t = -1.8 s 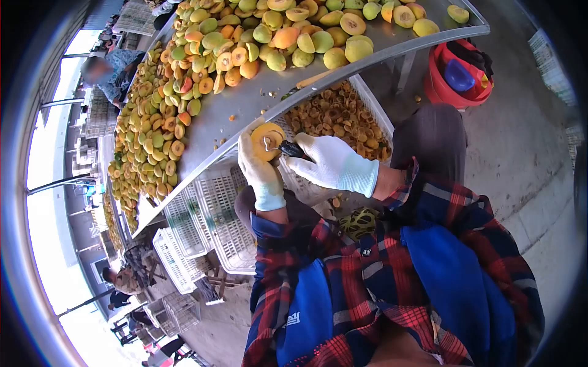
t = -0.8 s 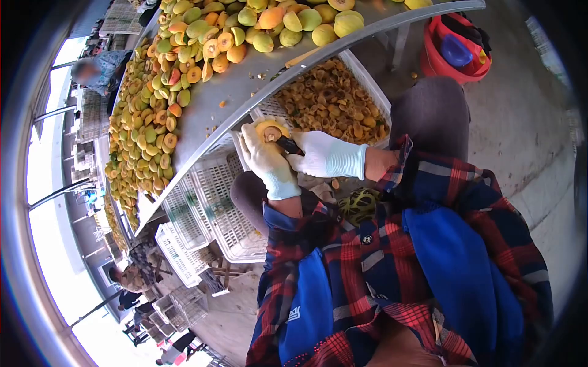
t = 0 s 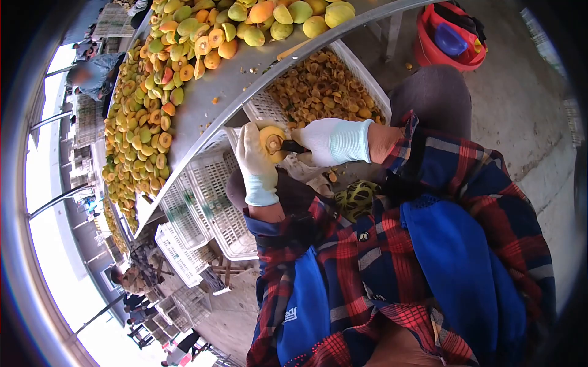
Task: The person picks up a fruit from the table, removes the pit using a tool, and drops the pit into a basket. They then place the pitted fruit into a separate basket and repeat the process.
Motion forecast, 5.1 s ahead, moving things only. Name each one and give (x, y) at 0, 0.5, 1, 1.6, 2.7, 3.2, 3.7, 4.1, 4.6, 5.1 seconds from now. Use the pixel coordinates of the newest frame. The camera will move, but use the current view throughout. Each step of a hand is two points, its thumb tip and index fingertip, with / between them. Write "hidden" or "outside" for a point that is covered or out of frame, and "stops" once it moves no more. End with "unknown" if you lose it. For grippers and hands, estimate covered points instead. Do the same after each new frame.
black-handled pitting tool: (291, 146) (283, 152) (282, 151) (279, 170) (272, 172) (265, 174) (289, 144) (281, 123) (289, 107) (281, 119)
yellow-orange peach half: (272, 143) (261, 146) (255, 142) (260, 167) (254, 163) (253, 161) (221, 163) hidden hidden hidden
peach pit: hidden hidden hidden hidden hidden hidden (281, 133) (264, 118) (287, 94) hidden
left hand: (262, 129)/(271, 126) (224, 138)/(248, 124) (233, 143)/(249, 127) (224, 154)/(256, 144) (226, 164)/(241, 146) (225, 155)/(245, 142) (198, 173)/(206, 152) (226, 143)/(228, 129) (263, 118)/(267, 109) (193, 67)/(187, 70)
right hand: (304, 159)/(305, 145) (292, 169)/(298, 163) (283, 168)/(290, 165) (282, 187)/(289, 187) (276, 190)/(291, 194) (269, 187)/(280, 202) (286, 160)/(291, 170) (284, 126)/(278, 157) (287, 119)/(289, 134) (279, 127)/(280, 136)

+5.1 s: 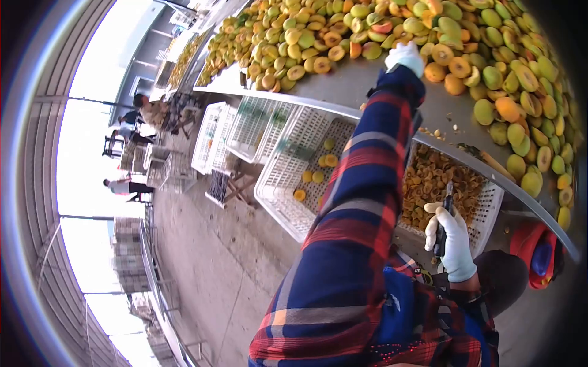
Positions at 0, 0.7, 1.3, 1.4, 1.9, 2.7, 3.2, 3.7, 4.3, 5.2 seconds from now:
black-handled pitting tool: (447, 204) (447, 215) (412, 231) (410, 229) (403, 229) (379, 250) (419, 226) (430, 218) (425, 215) (433, 191)
yellow-orange peach half: (423, 74) (428, 97) (390, 204) (396, 208) (404, 218) (381, 229) (342, 196) hidden hidden hidden
yellow-orange peach half: (404, 48) (404, 48) (404, 48) (404, 48) (404, 48) (404, 48) (404, 48) (404, 48) (397, 60) (381, 91)
left hand: (421, 58)/(410, 50) (434, 113)/(425, 95) (364, 179)/(397, 180) (370, 182)/(403, 182) (388, 197)/(409, 192) (370, 198)/(398, 214) (304, 179)/(346, 168) (287, 136)/(290, 133) (408, 48)/(408, 45) (378, 71)/(395, 81)
right hand: (442, 208)/(431, 209) (440, 219)/(433, 211) (403, 246)/(418, 237) (402, 243)/(417, 234) (395, 244)/(402, 237) (371, 261)/(372, 268) (417, 240)/(428, 233) (429, 234)/(441, 226) (424, 226)/(437, 223) (428, 204)/(440, 197)

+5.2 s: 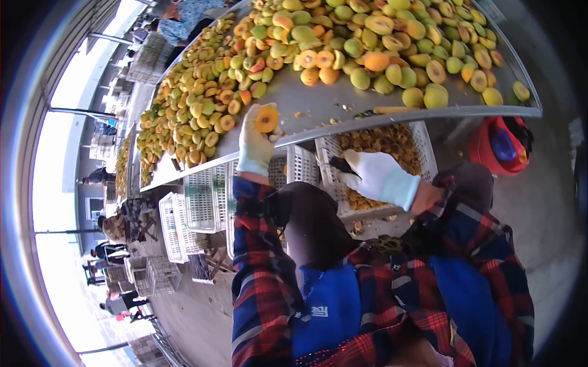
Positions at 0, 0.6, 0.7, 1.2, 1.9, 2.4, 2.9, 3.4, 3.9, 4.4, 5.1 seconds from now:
black-handled pitting tool: (341, 164) (331, 176) (330, 178) (329, 194) (365, 185) (363, 186) (359, 175) (347, 149) (346, 158) (353, 161) (382, 179)
yellow-orange peach half: (266, 119) (316, 160) (316, 163) (316, 174) hidden hidden hidden hidden hidden hidden hidden
yellow-orange peach half: hidden hidden hidden hidden hidden hidden (258, 112) (326, 136) (331, 141) (345, 143) (340, 123)
left hand: (255, 106)/(273, 106) (292, 151)/(310, 142) (289, 151)/(315, 147) (290, 160)/(317, 154) (235, 181)/(232, 179) (248, 98)/(245, 86) (251, 103)/(258, 107) (293, 120)/(329, 117) (305, 123)/(327, 128) (323, 122)/(349, 133) (325, 114)/(335, 110)
right hand: (342, 176)/(351, 165) (330, 190)/(338, 176) (329, 194)/(336, 182) (336, 195)/(343, 218) (371, 195)/(379, 186) (370, 194)/(375, 188) (363, 188)/(371, 178) (345, 164)/(357, 152) (343, 174)/(352, 185) (354, 177)/(357, 197) (388, 191)/(395, 184)

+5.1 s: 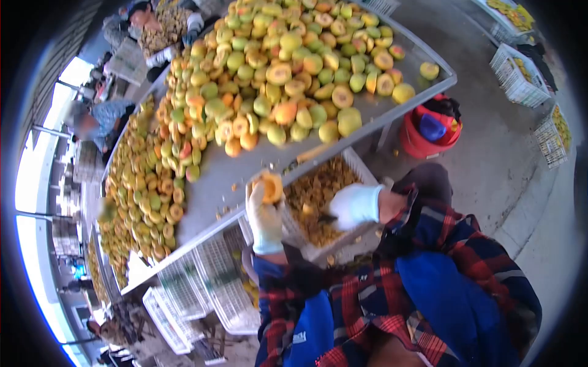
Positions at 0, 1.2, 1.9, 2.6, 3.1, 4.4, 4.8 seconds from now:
black-handled pitting tool: (326, 218) (311, 202) (330, 207) (316, 208) (282, 208) (308, 228) (307, 198)
yellow-orange peach half: (269, 188) (288, 210) (227, 242) hidden hidden hidden hidden
orange peach half: (233, 147) (233, 147) (233, 147) (232, 155) (256, 199) (239, 209) hidden
peach pit: hidden hidden hidden hidden hidden (294, 230) (300, 199)
left hand: (253, 186)/(261, 177) (288, 216)/(289, 199) (230, 247)/(222, 231) (238, 157)/(228, 152) (230, 194)/(251, 182) (213, 209)/(231, 194) (219, 183)/(210, 180)
right hand: (336, 226)/(340, 216) (323, 211)/(324, 199) (348, 210)/(344, 206) (327, 213)/(329, 208) (287, 221)/(291, 206) (318, 234)/(317, 224) (322, 203)/(323, 201)

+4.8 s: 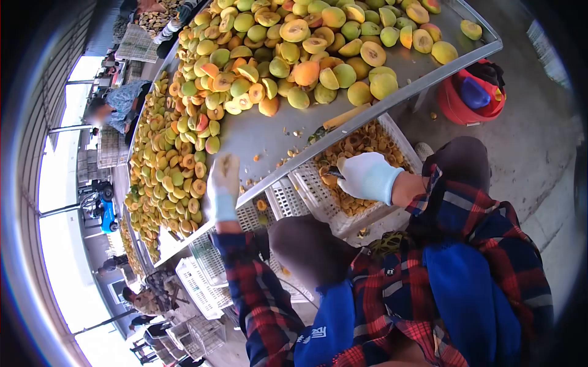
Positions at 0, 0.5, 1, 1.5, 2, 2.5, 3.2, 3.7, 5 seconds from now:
black-handled pitting tool: (335, 172) (329, 167) (303, 172) (304, 183) (303, 195) (305, 194) (348, 188) (333, 191) (303, 182)
yellow-orange peach half: hidden (255, 117) (277, 164) (286, 178) (284, 181) (288, 179) (240, 210) hidden hidden
yellow-green peach half: hidden hidden (239, 129) (239, 129) (239, 129) (239, 129) (239, 129) (240, 121) (284, 183)
left hand: (236, 159)/(227, 155) (255, 106)/(250, 109) (250, 159)/(273, 148) (267, 169)/(277, 164) (256, 171)/(278, 164) (257, 170)/(288, 162) (224, 191)/(228, 193) (248, 117)/(242, 121) (259, 178)/(272, 164)
right hand: (352, 178)/(353, 175) (335, 182)/(345, 170) (307, 187)/(318, 172) (311, 195)/(311, 179) (304, 211)/(317, 217) (307, 213)/(316, 223) (362, 196)/(364, 186) (348, 195)/(350, 190) (306, 196)/(311, 180)

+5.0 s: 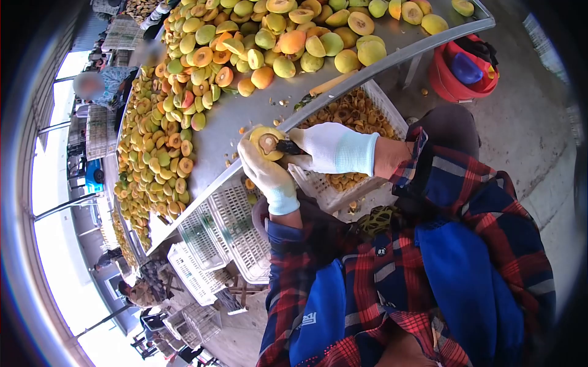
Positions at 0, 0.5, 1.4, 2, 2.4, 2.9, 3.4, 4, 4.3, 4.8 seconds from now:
black-handled pitting tool: (288, 147) (299, 147) (307, 156) (299, 158) (304, 154) (295, 154) (295, 169) (298, 172) (303, 173) (317, 175)
yellow-green peach half: (267, 143) (272, 144) (283, 162) (279, 152) (276, 150) (267, 149) (271, 157) (274, 165) (283, 167) (243, 170)
left hand: (242, 143)/(256, 129) (248, 137)/(271, 127) (265, 139)/(292, 140) (251, 142)/(272, 130) (252, 139)/(276, 130) (249, 140)/(273, 127) (252, 140)/(275, 136) (246, 149)/(283, 144) (244, 149)/(278, 137) (214, 168)/(234, 146)
right hand: (291, 161)/(297, 145) (299, 160)/(301, 145) (313, 166)/(313, 150) (302, 180)/(313, 180) (309, 167)/(310, 151) (301, 173)/(311, 177) (294, 191)/(310, 196) (299, 194)/(317, 201) (305, 190)/(323, 195) (316, 190)/(316, 170)

